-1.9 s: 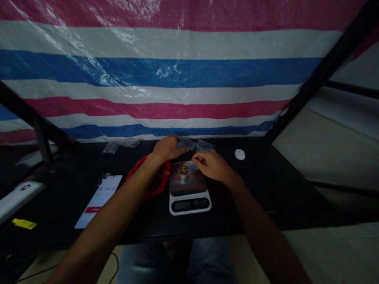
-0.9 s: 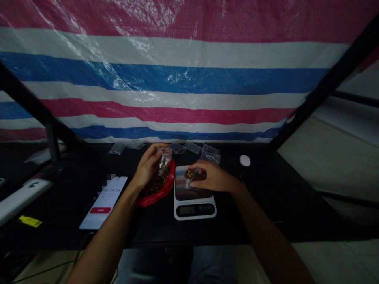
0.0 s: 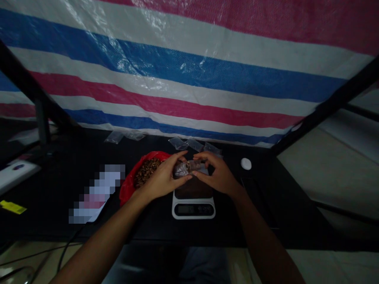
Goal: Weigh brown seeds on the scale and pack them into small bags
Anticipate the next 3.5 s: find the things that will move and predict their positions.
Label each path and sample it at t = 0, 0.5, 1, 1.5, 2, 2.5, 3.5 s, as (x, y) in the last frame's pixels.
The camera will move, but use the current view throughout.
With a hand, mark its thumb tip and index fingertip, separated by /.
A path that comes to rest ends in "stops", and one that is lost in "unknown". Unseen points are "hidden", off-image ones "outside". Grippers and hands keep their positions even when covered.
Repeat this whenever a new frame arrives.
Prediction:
small clear plastic cup: (194, 166) (192, 163) (191, 175) hidden hidden hidden hidden
small clear zip bag: (182, 169) (184, 167) (172, 161) (182, 165) (184, 167) (185, 167) (188, 175)
left hand: (190, 176)/(188, 152) (189, 175)/(187, 149) (181, 163)/(170, 140) (186, 175)/(179, 146) (189, 180)/(179, 148) (179, 157)/(179, 154) (183, 164)/(183, 167)
right hand: (195, 172)/(191, 158) (193, 170)/(192, 157) (193, 180)/(190, 165) (183, 178)/(183, 176) (184, 176)/(185, 175) (194, 165)/(191, 164) (191, 168)/(189, 167)

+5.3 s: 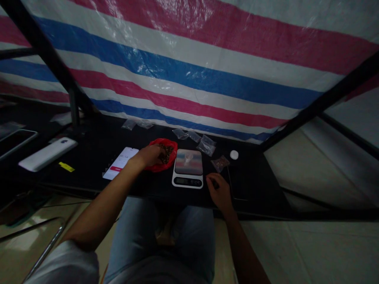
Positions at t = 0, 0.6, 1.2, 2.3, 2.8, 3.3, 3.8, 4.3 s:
left hand: (160, 162)/(166, 158) (162, 153)/(167, 154) (187, 155)/(190, 160) (178, 158)/(180, 161) (169, 172)/(171, 177) (188, 157)/(194, 154) (148, 151)/(139, 151) (144, 151)/(148, 147)
right hand: (208, 178)/(206, 178) (210, 177)/(208, 180) (211, 177)/(209, 180) (212, 177)/(210, 179) (196, 162)/(192, 161) (199, 166)/(193, 167) (187, 154)/(184, 153) (173, 144)/(171, 140)

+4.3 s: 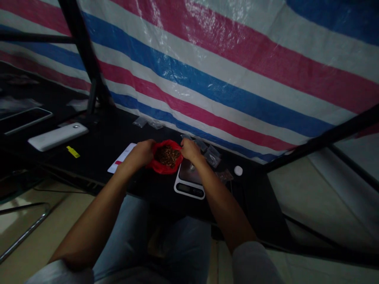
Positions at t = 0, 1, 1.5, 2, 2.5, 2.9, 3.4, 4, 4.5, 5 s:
left hand: (153, 151)/(157, 147) (166, 160)/(167, 157) (162, 156)/(165, 157) (166, 160)/(170, 157) (166, 164)/(170, 159) (165, 161)/(169, 161) (165, 159)/(170, 158) (171, 158)/(175, 158) (185, 159)/(187, 160) (195, 162)/(199, 165)
right hand: (180, 149)/(179, 144) (170, 159)/(165, 157) (175, 151)/(172, 152) (196, 163)/(193, 165) (194, 164)/(193, 164) (193, 164)/(191, 163) (194, 163)/(192, 165) (205, 157)/(201, 156) (201, 160)/(198, 160) (201, 175)/(200, 176)

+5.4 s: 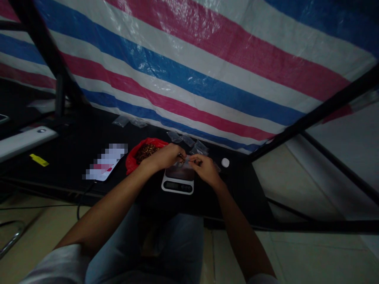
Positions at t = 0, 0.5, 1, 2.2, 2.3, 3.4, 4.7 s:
small clear zip bag: (199, 149) (199, 149) (199, 149) (200, 150) (202, 149) (167, 166) (170, 161)
left hand: (181, 160)/(186, 162) (181, 159)/(186, 157) (174, 152)/(179, 150) (161, 165)/(164, 162) (161, 166)/(164, 161) (169, 174)/(169, 157) (180, 167)/(173, 146)
right hand: (189, 163)/(187, 160) (185, 158)/(181, 157) (196, 155)/(194, 153) (206, 155)/(209, 154) (207, 153)/(210, 152) (179, 167)/(182, 157) (185, 160)/(173, 156)

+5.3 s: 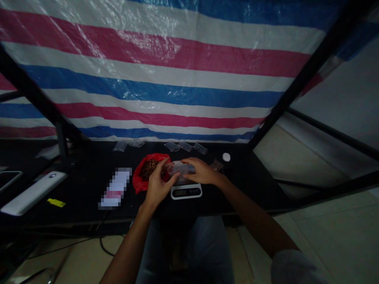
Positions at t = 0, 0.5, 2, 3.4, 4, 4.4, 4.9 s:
small clear zip bag: (173, 170) (191, 161) (202, 158) stops
left hand: (177, 173)/(169, 158) (171, 168)/(169, 160) (155, 174)/(159, 174) (187, 166)/(193, 166) (179, 163)/(183, 165) (164, 176)/(168, 176) (168, 173)/(170, 174)
right hand: (185, 174)/(179, 163) (197, 158)/(195, 159) (190, 170)/(187, 170) (203, 178)/(200, 178) (202, 173)/(198, 173) (188, 161)/(186, 162) (188, 162)/(186, 165)

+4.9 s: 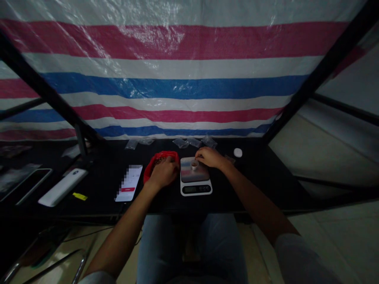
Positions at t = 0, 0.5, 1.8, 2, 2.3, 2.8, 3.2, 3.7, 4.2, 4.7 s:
left hand: (177, 170)/(179, 170) (177, 169)/(177, 172) (170, 172)/(175, 165) (170, 169)/(175, 165) (169, 168)/(172, 167) (169, 163)/(174, 163) (195, 162)/(199, 164) (197, 161)/(201, 161) (187, 165)/(188, 166) (192, 169)/(193, 169)
right hand: (197, 158)/(195, 161) (197, 159)/(193, 160) (212, 176)/(209, 176) stops

